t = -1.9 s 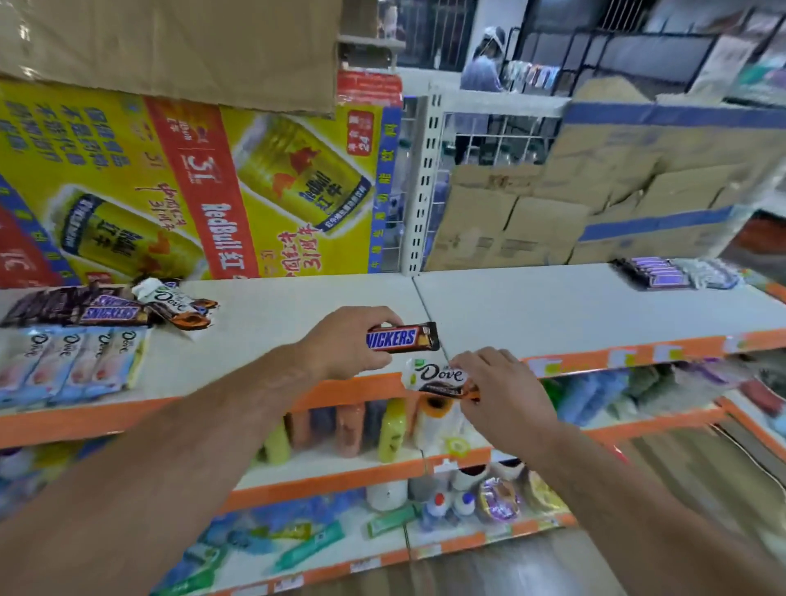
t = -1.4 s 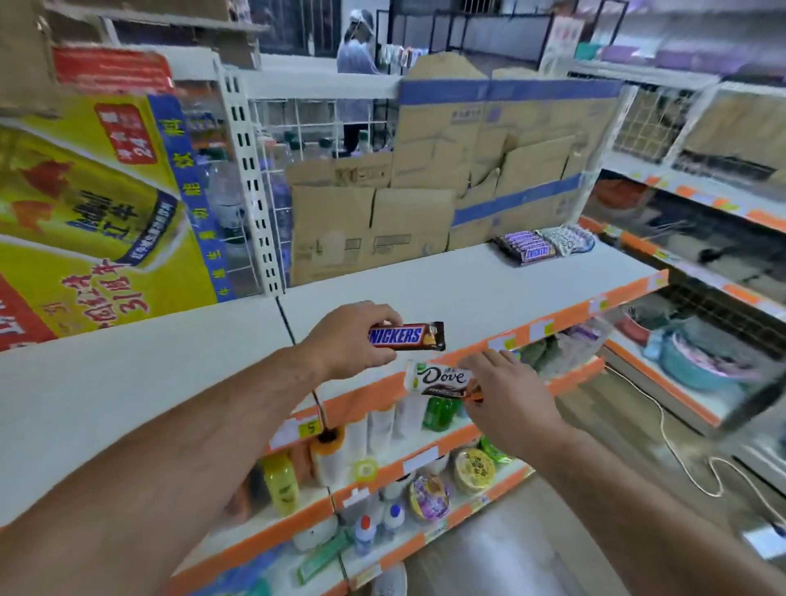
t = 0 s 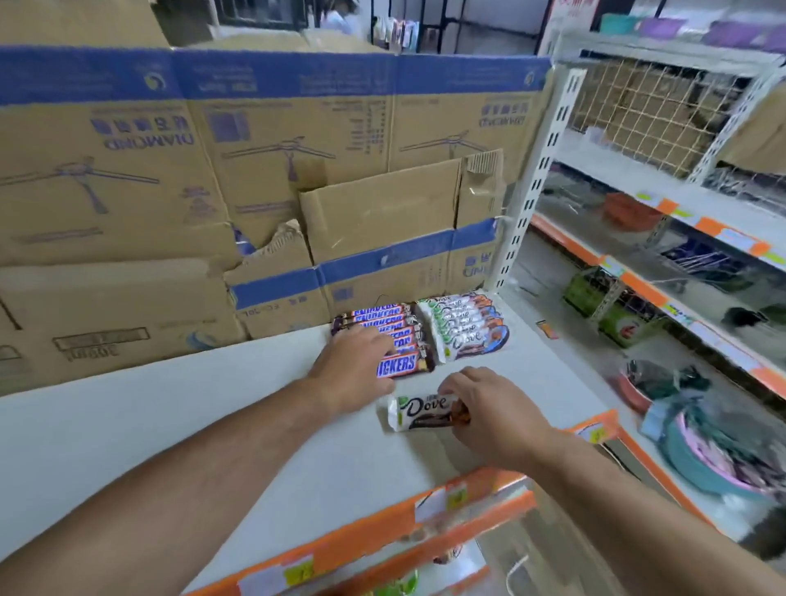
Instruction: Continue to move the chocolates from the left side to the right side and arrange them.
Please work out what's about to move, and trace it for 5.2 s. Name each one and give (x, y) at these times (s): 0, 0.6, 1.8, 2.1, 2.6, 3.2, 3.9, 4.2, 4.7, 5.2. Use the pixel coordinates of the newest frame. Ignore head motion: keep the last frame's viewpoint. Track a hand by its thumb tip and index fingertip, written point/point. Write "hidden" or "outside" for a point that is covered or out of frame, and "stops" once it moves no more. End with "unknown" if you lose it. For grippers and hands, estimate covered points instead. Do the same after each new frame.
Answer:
white and brown Dove bar: (429, 412) (440, 403) (468, 350) (467, 349) (470, 347) (477, 348) stops
left hand: (394, 382)/(390, 356) (394, 369)/(394, 349) (430, 412)/(425, 394) (426, 412)/(422, 391) (435, 414)/(423, 391) (288, 484)/(254, 437) outside outside outside unknown
right hand: (462, 421)/(442, 393) (472, 410)/(450, 384) (493, 361)/(486, 344) (494, 359)/(487, 341) (496, 365)/(489, 342) (360, 483)/(351, 419) outside outside outside outside

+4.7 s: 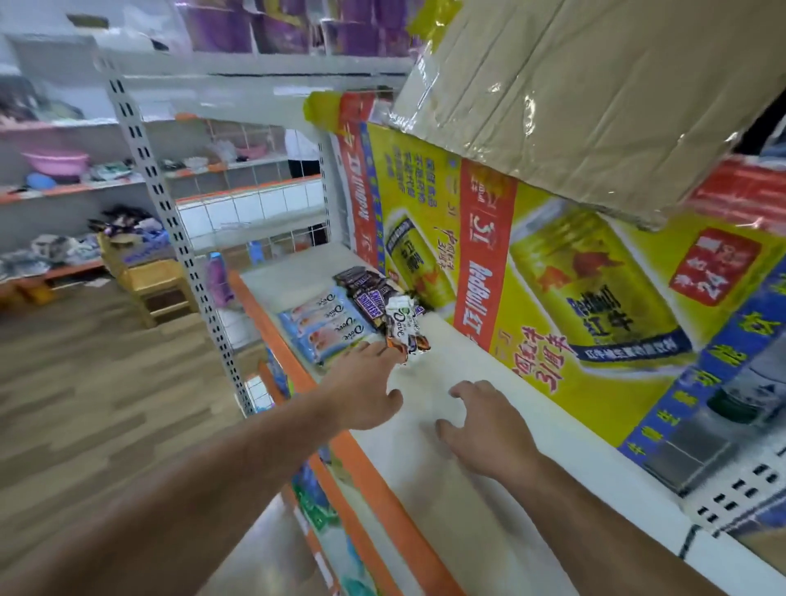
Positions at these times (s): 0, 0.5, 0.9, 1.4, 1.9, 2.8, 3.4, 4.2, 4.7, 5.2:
Snickers bar: (373, 304) (361, 300) (356, 298) (380, 286) (439, 358) outside hidden hidden hidden hidden
white and brown Dove bar: (404, 327) (381, 310) (374, 303) (395, 329) (448, 417) hidden hidden hidden hidden hidden
left hand: (401, 387)/(404, 350) (354, 308)/(375, 298) (363, 309)/(372, 304) (395, 308)/(402, 299) (444, 377)/(473, 371) outside unknown
right hand: (437, 417)/(450, 386) (381, 340)/(407, 337) (381, 341)/(407, 334) (420, 373)/(433, 359) (485, 475)/(501, 441) unknown

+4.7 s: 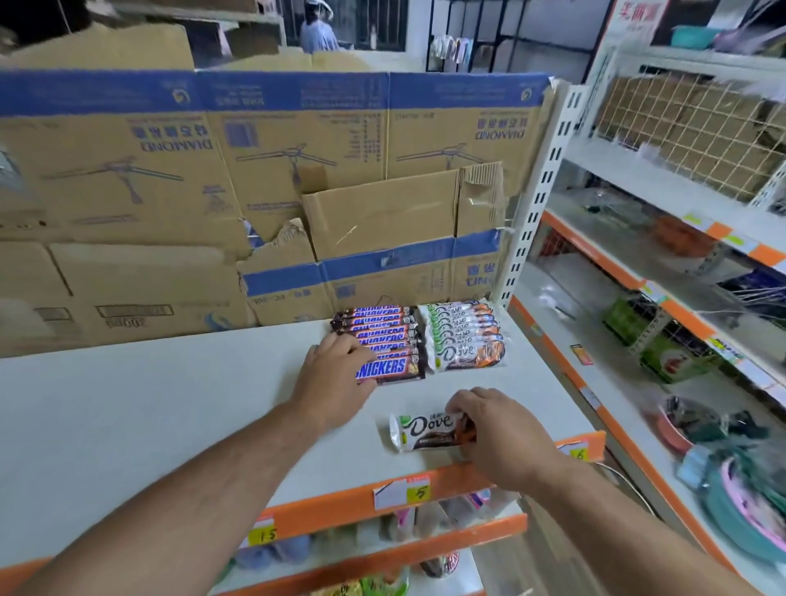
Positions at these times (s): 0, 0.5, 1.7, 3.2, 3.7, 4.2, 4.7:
white and brown Dove bar: (432, 430) (437, 405) (466, 361) stops
left hand: (373, 380)/(373, 357) (370, 379)/(372, 360) (415, 403)/(414, 398) (49, 535)/(39, 469) outside outside outside
right hand: (470, 442)/(448, 408) (465, 419)/(452, 390) (473, 376)/(473, 351) (124, 541)/(137, 456) outside outside outside

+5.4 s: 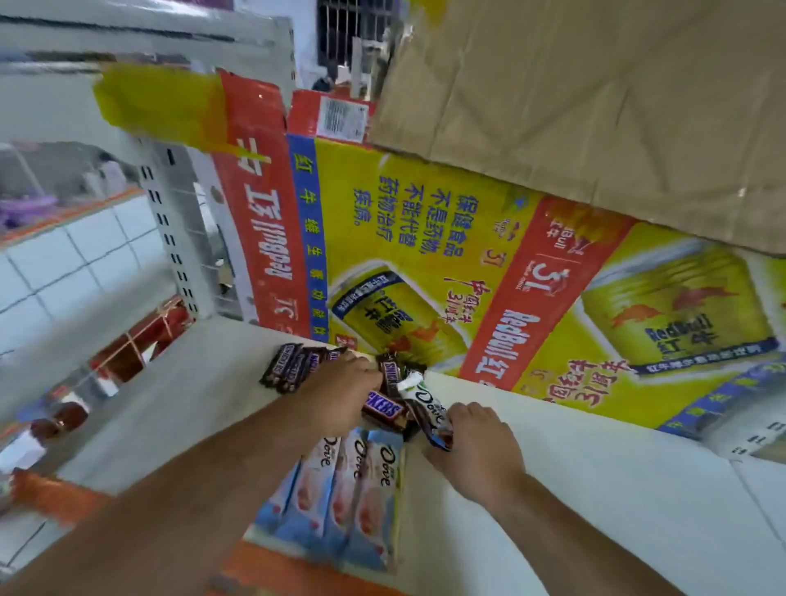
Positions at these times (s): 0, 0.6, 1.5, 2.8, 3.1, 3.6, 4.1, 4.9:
Snickers bar: (377, 404) (436, 395) outside outside outside outside outside outside
white Dove bar with blue end: (427, 409) (504, 437) outside outside outside outside outside outside
left hand: (361, 417)/(372, 390) (422, 403)/(432, 382) outside outside outside outside outside outside
right hand: (425, 442)/(448, 425) (517, 463)/(527, 437) outside outside outside outside outside outside

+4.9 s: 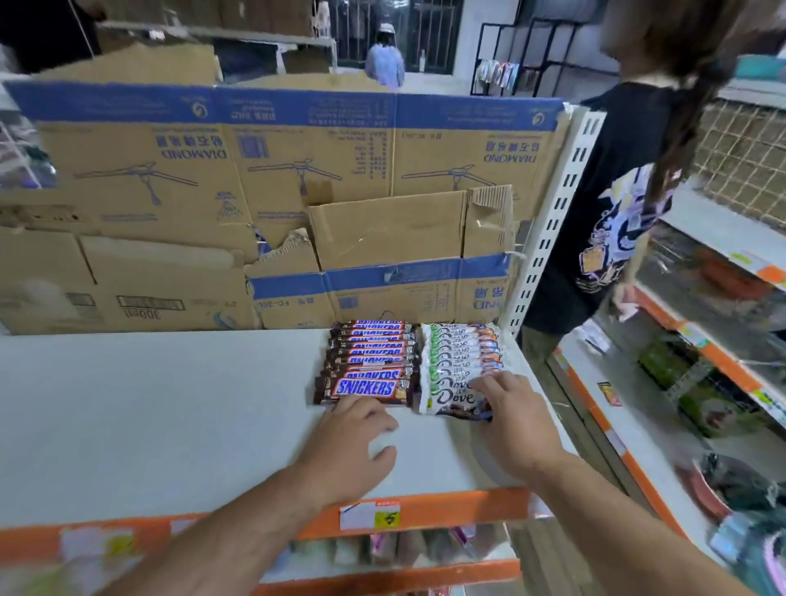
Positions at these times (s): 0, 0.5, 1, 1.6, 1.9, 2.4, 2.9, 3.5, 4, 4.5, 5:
left hand: (392, 445)/(396, 427) (395, 446)/(397, 424) (395, 445)/(398, 423) (391, 456)/(385, 422) (295, 459)/(291, 409) outside outside outside outside outside outside
right hand: (483, 429)/(470, 391) (471, 411)/(469, 393) (472, 414)/(473, 394) (450, 441)/(452, 421) (349, 475)/(354, 420) outside outside outside outside outside outside

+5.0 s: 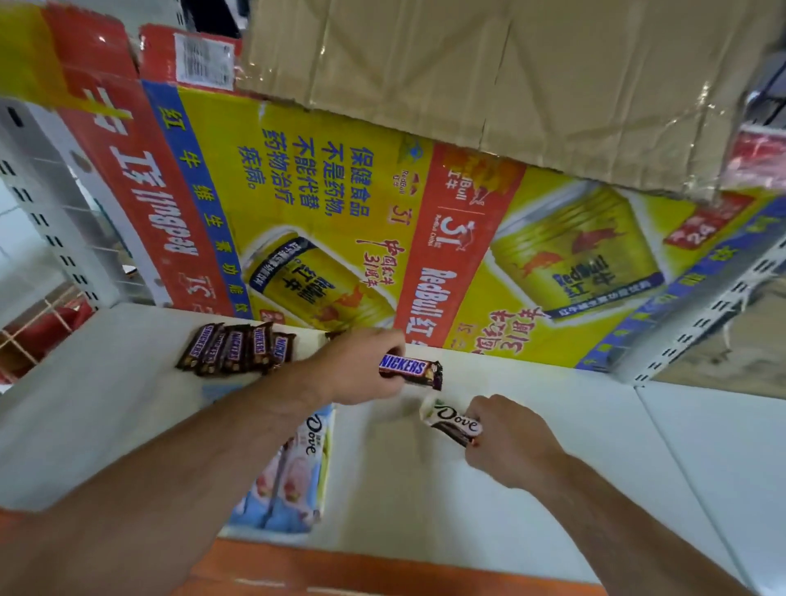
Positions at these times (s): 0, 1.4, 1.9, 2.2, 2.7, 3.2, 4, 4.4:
small Snickers bar: (407, 367) outside outside outside outside outside outside outside
white and brown Dove bar: (454, 423) outside outside outside outside outside outside outside
left hand: (401, 379)/(397, 361) outside outside outside outside outside outside outside
right hand: (471, 444)/(472, 421) outside outside outside outside outside outside outside

